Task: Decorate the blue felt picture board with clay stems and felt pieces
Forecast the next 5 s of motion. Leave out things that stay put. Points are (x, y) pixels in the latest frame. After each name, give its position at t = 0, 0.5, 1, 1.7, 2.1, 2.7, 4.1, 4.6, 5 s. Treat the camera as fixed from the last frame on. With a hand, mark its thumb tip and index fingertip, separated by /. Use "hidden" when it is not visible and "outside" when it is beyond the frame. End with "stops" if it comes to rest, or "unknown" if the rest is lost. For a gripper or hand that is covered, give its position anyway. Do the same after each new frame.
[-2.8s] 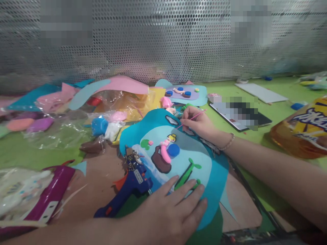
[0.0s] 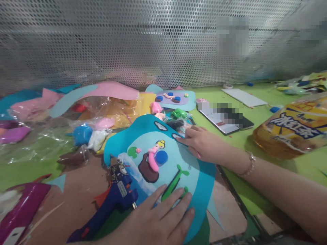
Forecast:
pink sculpting tool: hidden hidden hidden (201, 150) (201, 147) (202, 141) (195, 139) (197, 137) (199, 137)
dark blue glue gun: (116, 197) (116, 197) (116, 197) (116, 197) (116, 197) (116, 197) hidden hidden outside
left hand: (179, 228)/(191, 213) (178, 234)/(192, 213) (178, 236)/(192, 214) (179, 243)/(194, 215) outside/(196, 215) outside/(190, 222) unknown
right hand: (188, 145)/(176, 140) (189, 148)/(177, 142) (187, 145)/(174, 140) (192, 141)/(177, 135) (190, 141)/(176, 136) (192, 137)/(186, 132) (195, 136)/(186, 133) (199, 136)/(188, 134) (195, 135)/(186, 133)

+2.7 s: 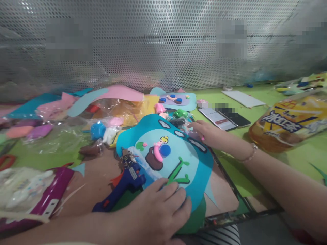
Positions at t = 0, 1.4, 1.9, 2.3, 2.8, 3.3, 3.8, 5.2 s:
blue felt picture board: (166, 156) (166, 156) (166, 156) (166, 156) (165, 156) (148, 157) (149, 159) (150, 159)
pink sculpting tool: (201, 137) (195, 135) (197, 134) (199, 134) (199, 134) (194, 138) (190, 143) (190, 141)
dark blue glue gun: (127, 180) hidden hidden (35, 151) stops
right hand: (193, 133)/(187, 129) (195, 132)/(187, 130) (199, 133)/(189, 131) (195, 131)/(187, 130) (193, 131)/(186, 132) (192, 130)/(183, 133) (182, 151)/(180, 151) (183, 145)/(180, 148)

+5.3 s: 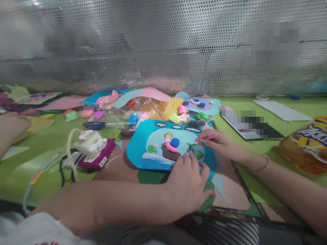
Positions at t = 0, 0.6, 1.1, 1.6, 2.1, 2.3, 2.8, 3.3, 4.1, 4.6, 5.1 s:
left hand: (212, 191)/(199, 164) (204, 187)/(194, 162) (204, 186)/(197, 162) (205, 189)/(196, 161) (206, 182)/(193, 155) (207, 182)/(194, 156) (207, 181)/(194, 156) (207, 181)/(195, 156) (205, 181)/(194, 156) (205, 181)/(194, 156) (206, 190)/(198, 167)
right hand: (200, 140)/(196, 143) (199, 141)/(197, 146) (200, 141)/(192, 143) (201, 143)/(195, 144) (200, 144)/(196, 147) (200, 144)/(196, 147) (201, 144)/(196, 147) (201, 145)/(196, 148) (201, 146)/(196, 149) (201, 146)/(196, 149) (204, 145)/(200, 149)

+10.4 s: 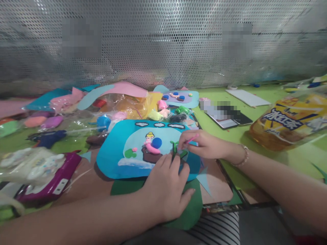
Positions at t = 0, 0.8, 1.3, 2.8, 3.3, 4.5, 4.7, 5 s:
left hand: (192, 190)/(187, 166) (193, 189)/(186, 166) (193, 190)/(186, 166) (192, 189)/(186, 166) (194, 190)/(187, 165) (202, 201)/(200, 175) stops
right hand: (186, 145)/(182, 151) (186, 144)/(181, 150) (186, 145)/(181, 150) (186, 143)/(181, 148) (187, 140)/(185, 145) stops

